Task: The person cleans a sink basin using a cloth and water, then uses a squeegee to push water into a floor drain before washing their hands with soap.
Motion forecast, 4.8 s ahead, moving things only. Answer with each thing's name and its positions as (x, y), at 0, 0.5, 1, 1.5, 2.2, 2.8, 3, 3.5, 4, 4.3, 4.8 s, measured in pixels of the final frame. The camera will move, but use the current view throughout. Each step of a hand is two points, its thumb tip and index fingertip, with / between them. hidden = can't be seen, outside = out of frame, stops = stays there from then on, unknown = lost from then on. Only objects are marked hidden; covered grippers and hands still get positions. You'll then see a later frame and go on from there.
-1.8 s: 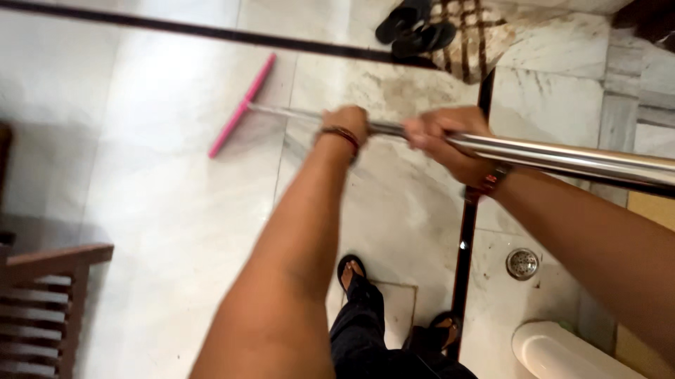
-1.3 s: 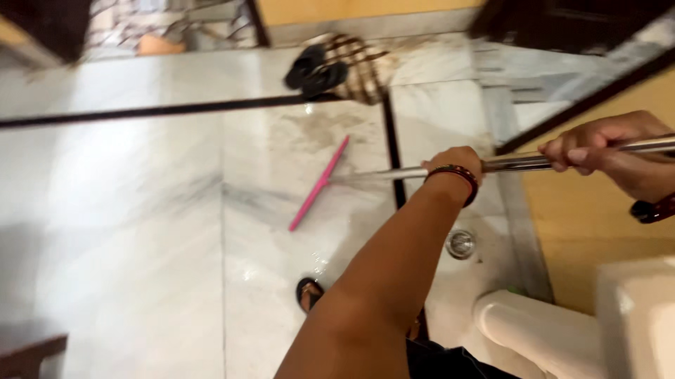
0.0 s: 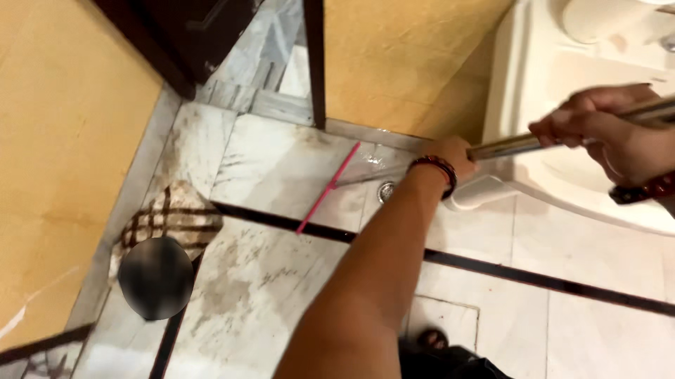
pink floor squeegee with steel handle: (496, 149) (577, 185) outside outside outside outside outside outside outside outside outside
left hand: (480, 167)/(468, 165) (524, 219)/(513, 203) outside outside outside outside outside outside outside outside outside
right hand: (567, 124)/(586, 150) (655, 167)/(667, 181) outside outside outside outside outside outside outside outside (665, 329)/(657, 323)

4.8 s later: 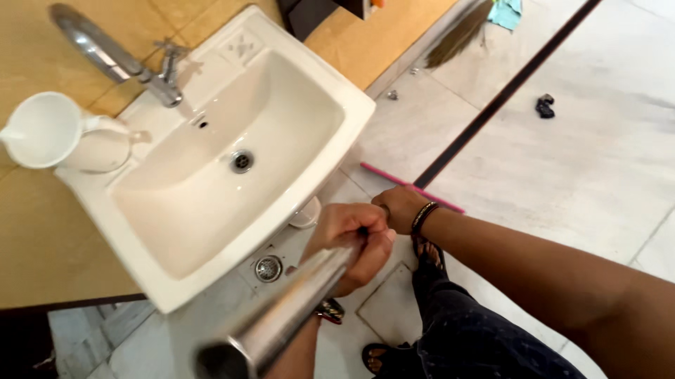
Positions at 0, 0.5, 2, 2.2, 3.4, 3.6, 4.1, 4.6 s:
pink floor squeegee with steel handle: (353, 242) (381, 157) outside outside (388, 308) (315, 349) outside (250, 364)
left hand: (388, 232)/(367, 249) (431, 143)/(406, 155) outside outside (406, 309)/(389, 310) (316, 363)/(301, 363) outside outside
right hand: (378, 218)/(378, 213) (385, 162)/(378, 159) (312, 348)/(316, 340) (313, 359)/(313, 350) (406, 278)/(410, 270) (342, 314)/(348, 306) outside/(215, 372) (281, 360)/(296, 342)

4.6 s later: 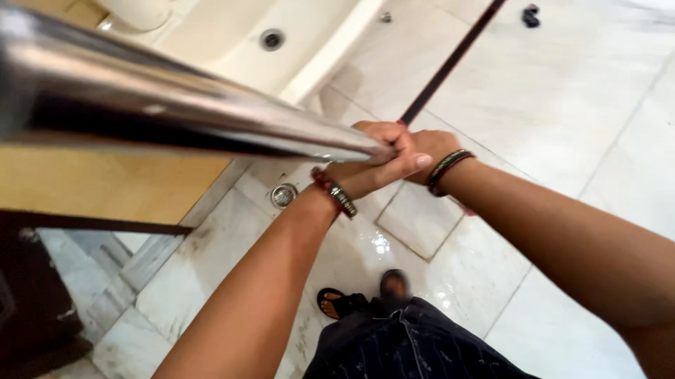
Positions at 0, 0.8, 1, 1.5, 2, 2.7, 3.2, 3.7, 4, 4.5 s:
pink floor squeegee with steel handle: (369, 151) (463, 213) (380, 253) (185, 254) (184, 248) (491, 333) (405, 330) (191, 250) (148, 228) (203, 271)
left hand: (428, 161)/(403, 165) (507, 207)/(490, 215) (405, 249)/(392, 254) (136, 269)/(124, 280) (162, 276)/(154, 281) outside/(497, 365) (421, 361)/(410, 348) (167, 267)/(157, 266) (72, 238)/(58, 243) (178, 345)/(180, 321)
right hand: (386, 167)/(391, 159) (492, 209)/(491, 206) (421, 235)/(422, 232) (226, 254)/(232, 249) (246, 244)/(263, 249) (509, 349)/(515, 360) (445, 331)/(451, 329) (265, 260)/(274, 258) (197, 232)/(205, 230) (230, 282)/(247, 288)

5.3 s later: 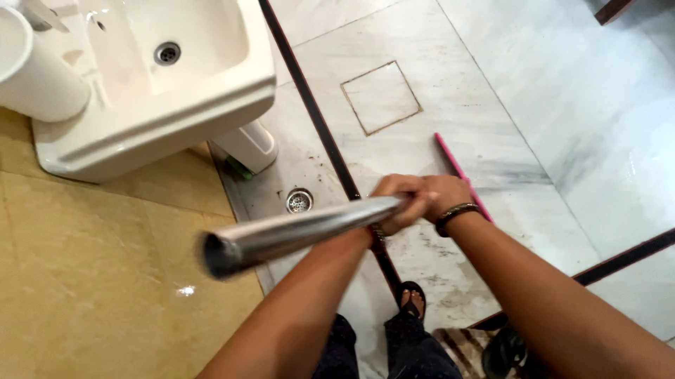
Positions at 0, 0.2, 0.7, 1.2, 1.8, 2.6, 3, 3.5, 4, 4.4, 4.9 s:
pink floor squeegee with steel handle: (390, 205) (305, 197) (146, 228) (225, 226) (200, 360) (253, 350) (234, 325) (266, 153) (272, 114) (243, 110) (237, 127)
left hand: (431, 196)/(417, 207) (348, 193)/(341, 206) (194, 214)/(190, 237) (248, 207)/(249, 219) (202, 329)/(212, 342) (254, 331)/(252, 352) (250, 292)/(252, 307) (301, 185)/(285, 202) (293, 158)/(276, 162) (263, 150)/(251, 150) (249, 120)/(249, 133)
right hand: (414, 197)/(420, 197) (344, 200)/(354, 207) (213, 233)/(234, 235) (261, 210)/(274, 208) (244, 305)/(251, 295) (275, 304)/(271, 297) (261, 286)/(259, 279) (257, 232)/(246, 203) (249, 178)/(249, 178) (236, 173)/(235, 172) (229, 176)/(221, 172)

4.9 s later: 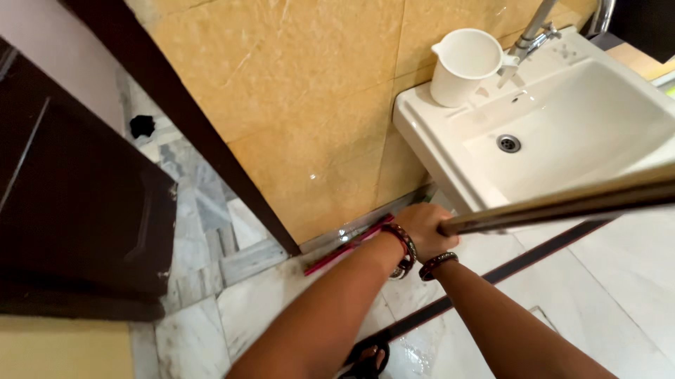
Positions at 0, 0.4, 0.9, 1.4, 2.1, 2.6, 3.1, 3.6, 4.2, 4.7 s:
pink floor squeegee with steel handle: (451, 226) (461, 230) (328, 213) (208, 332) (355, 271) (408, 243) outside outside (446, 283) (442, 233)
left hand: (457, 241)/(446, 240) (468, 255)/(457, 252) (338, 255)/(327, 254) (214, 366)/(192, 345) (326, 307)/(315, 305) (398, 331)/(378, 328) outside outside (473, 367)/(451, 368) (448, 278)/(423, 282)
right hand: (406, 218)/(410, 211) (407, 226)/(411, 212) (303, 259)/(294, 240) (203, 350)/(190, 341) (350, 257)/(368, 245) (389, 228)/(409, 224) outside outside (430, 278)/(436, 254) (422, 228)/(432, 206)

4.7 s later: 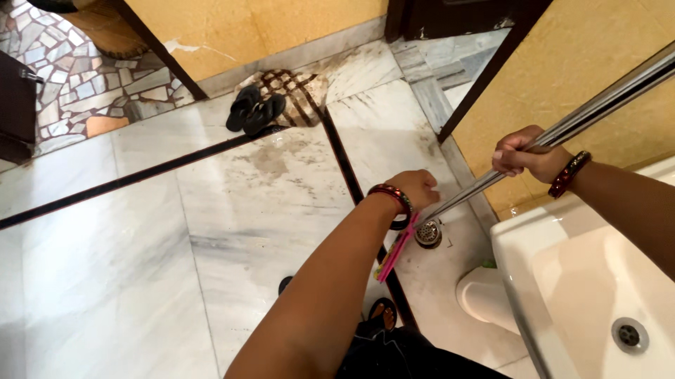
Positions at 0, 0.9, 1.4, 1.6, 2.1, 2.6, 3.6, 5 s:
pink floor squeegee with steel handle: (490, 179) (492, 161) (509, 177) (498, 172) (445, 190) outside (104, 345) (298, 255)
left hand: (439, 198)/(431, 185) (465, 181)/(457, 168) (436, 165)/(437, 156) (415, 177)/(420, 171) (398, 203)/(404, 197) outside (60, 377)/(66, 352) (291, 274)/(285, 255)
right hand: (497, 154)/(524, 164) (515, 131)/(516, 148) (544, 146)/(535, 160) (539, 137)/(528, 154) (499, 159)/(480, 178) (332, 376)/(343, 357) (164, 331)/(189, 309) (331, 239)/(331, 241)

